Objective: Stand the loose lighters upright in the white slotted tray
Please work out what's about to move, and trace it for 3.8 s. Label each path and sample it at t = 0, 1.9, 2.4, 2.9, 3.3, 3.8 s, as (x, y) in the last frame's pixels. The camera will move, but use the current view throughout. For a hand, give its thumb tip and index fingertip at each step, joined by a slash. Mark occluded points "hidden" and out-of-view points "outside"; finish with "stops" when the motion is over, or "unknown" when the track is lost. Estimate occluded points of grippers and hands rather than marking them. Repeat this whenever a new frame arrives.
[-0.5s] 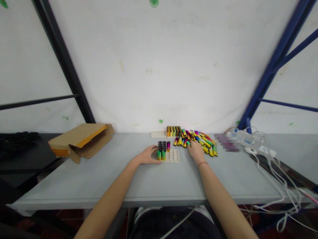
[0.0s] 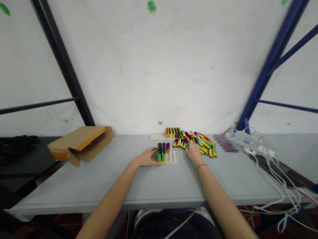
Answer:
green and yellow lighter: hidden hidden (188, 146) (183, 146) (174, 146) (167, 149)

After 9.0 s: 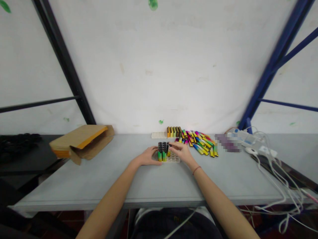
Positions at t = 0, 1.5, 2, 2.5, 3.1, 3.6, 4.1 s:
blue and yellow lighter: hidden (189, 142) (190, 143) (191, 143) (192, 144) (190, 144) (182, 144)
right hand: (170, 148)/(168, 144) (187, 143)/(187, 140) (190, 138)/(189, 146) unknown

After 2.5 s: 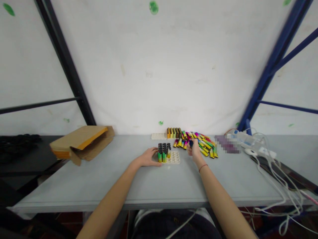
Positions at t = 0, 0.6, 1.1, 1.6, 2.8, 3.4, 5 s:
blue and yellow lighter: (191, 145) (192, 145) (190, 146) (181, 146) (169, 153) stops

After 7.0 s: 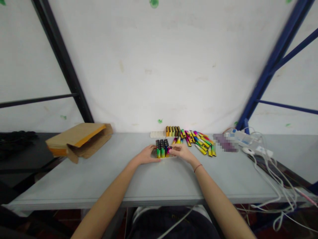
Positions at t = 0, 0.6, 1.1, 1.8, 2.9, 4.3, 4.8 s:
right hand: (169, 151)/(169, 151) (179, 146)/(176, 140) (180, 145)/(180, 143) (185, 149)/(186, 149) (184, 136)/(183, 142) (191, 136)/(189, 145) (184, 137)/(183, 143)

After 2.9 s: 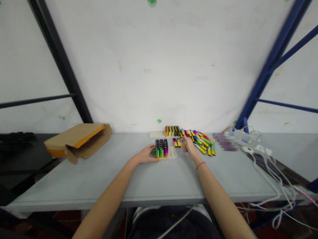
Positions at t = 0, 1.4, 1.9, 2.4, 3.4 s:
gold lighter: (185, 143) (189, 143) (185, 141) (172, 145) (170, 146)
right hand: (184, 135)/(183, 141) (190, 136)/(188, 144) (183, 137)/(183, 142) (173, 143)/(172, 142) (172, 146)/(168, 142)

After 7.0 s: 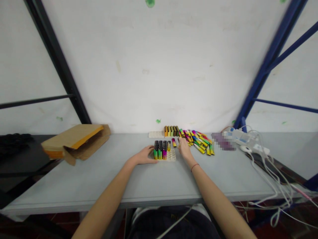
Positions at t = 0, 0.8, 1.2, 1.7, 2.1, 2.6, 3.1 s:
silver and gold lighter: (180, 141) (169, 148) stops
magenta and yellow lighter: (174, 143) (174, 143) (174, 143) (178, 145) (181, 141) (185, 143) (186, 143)
right hand: (180, 138)/(178, 143) (170, 147)/(169, 144) (180, 145)/(176, 140) (181, 148)/(180, 146) (180, 143)/(178, 142) (185, 138)/(185, 145) (188, 138)/(186, 145)

